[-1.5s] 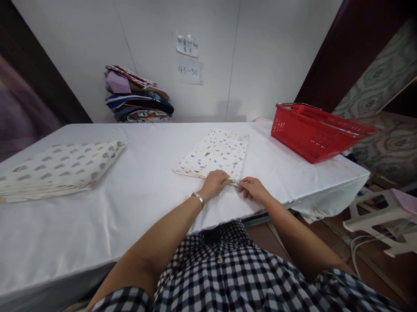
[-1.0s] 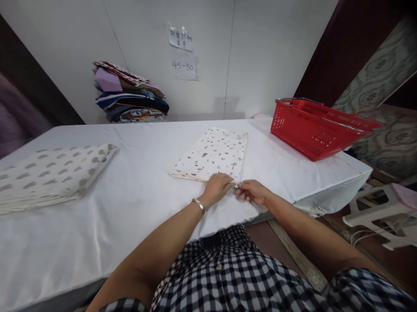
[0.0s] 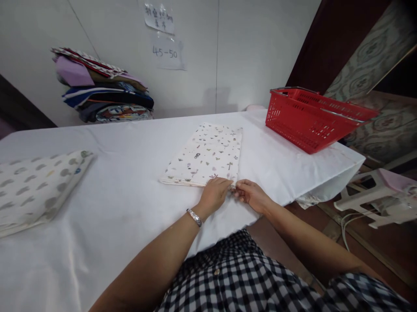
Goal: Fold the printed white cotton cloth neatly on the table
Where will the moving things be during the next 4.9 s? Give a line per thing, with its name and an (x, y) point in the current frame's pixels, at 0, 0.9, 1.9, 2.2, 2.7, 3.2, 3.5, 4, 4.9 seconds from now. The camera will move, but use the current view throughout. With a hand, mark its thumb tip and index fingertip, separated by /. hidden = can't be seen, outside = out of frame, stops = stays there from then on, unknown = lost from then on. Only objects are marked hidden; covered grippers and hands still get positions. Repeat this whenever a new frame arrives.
left hand: (228, 187)/(235, 184) (226, 184)/(230, 178) (222, 180)/(227, 176) (222, 180)/(226, 174) (222, 180)/(227, 175) (221, 181)/(226, 175) (223, 181)/(227, 175) (225, 182)/(231, 175) (224, 190)/(228, 183)
right hand: (236, 184)/(238, 185) (236, 178)/(240, 176) (235, 187)/(229, 194) (232, 185)/(224, 190) (243, 182)/(240, 184) (229, 181)/(228, 188) (227, 182)/(231, 185) (233, 188)/(235, 188) (234, 187)/(241, 173)

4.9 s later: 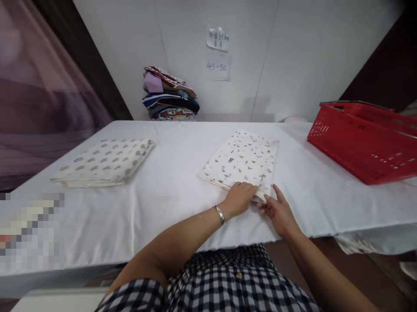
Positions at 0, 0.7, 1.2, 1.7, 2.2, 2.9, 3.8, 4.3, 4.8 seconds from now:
white cloth with small multicolored prints: (243, 159) (243, 161) (245, 156) (259, 102) (231, 122) (229, 149) stops
left hand: (251, 197)/(257, 191) (201, 177)/(208, 171) (202, 173)/(209, 167) (232, 63)/(235, 60) (208, 135)/(211, 133) (201, 177)/(206, 173) (224, 175)/(226, 174) stops
right hand: (264, 196)/(272, 184) (265, 194)/(262, 192) (279, 187)/(274, 188) unknown

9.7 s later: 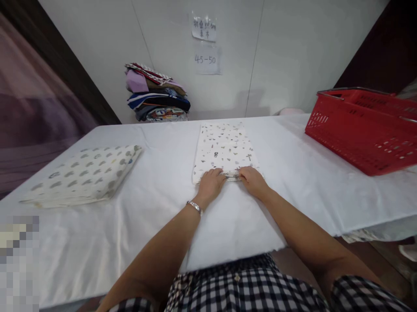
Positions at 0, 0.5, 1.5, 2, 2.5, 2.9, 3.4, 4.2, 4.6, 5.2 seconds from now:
left hand: (225, 180)/(225, 180) (223, 176)/(225, 177) (224, 179)/(225, 178) (222, 180)/(227, 178) (222, 180)/(227, 178) (223, 179)/(227, 178) (223, 180)/(227, 178) (221, 181)/(226, 179) (215, 181)/(219, 180) (196, 184)/(197, 178)
right hand: (241, 176)/(240, 179) (240, 180)/(238, 179) (249, 177)/(239, 171) (273, 177)/(269, 170) (260, 172)/(267, 178) (259, 173)/(266, 175) (260, 169)/(266, 172) (258, 170)/(260, 174) (243, 174)/(242, 177) (244, 175)/(243, 177)

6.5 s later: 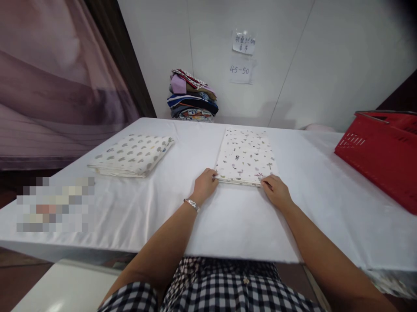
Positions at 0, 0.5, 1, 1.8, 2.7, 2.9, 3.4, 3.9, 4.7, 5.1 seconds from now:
left hand: (214, 179)/(218, 177) (225, 182)/(229, 175) (229, 175)/(231, 170) (229, 179)/(229, 171) (226, 182)/(229, 172) (225, 183)/(228, 172) (227, 184)/(231, 172) (227, 183)/(230, 173) (229, 179)/(229, 171) (230, 178)/(229, 170)
right hand: (264, 182)/(261, 183) (262, 182)/(258, 184) (267, 179)/(263, 179) (241, 152)/(244, 145) (248, 139)/(254, 136) (249, 139)/(254, 137) (230, 135)/(234, 132) (219, 138)/(224, 134) (257, 151)/(258, 148) (279, 172)/(278, 167)

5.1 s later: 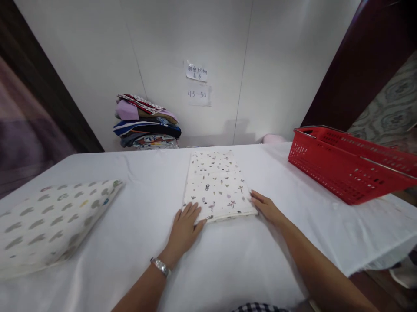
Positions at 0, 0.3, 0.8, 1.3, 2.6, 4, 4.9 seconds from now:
left hand: (204, 220)/(201, 208) (204, 223)/(201, 207) (244, 219)/(243, 208) (251, 211)/(251, 208) (255, 209)/(255, 210) (247, 209)/(250, 209) (205, 219)/(206, 214)
right hand: (252, 197)/(250, 190) (264, 198)/(260, 195) (263, 206)/(260, 204) (260, 215)/(259, 214) (260, 210)/(257, 211) (259, 210)/(258, 212) (258, 212)/(253, 208)

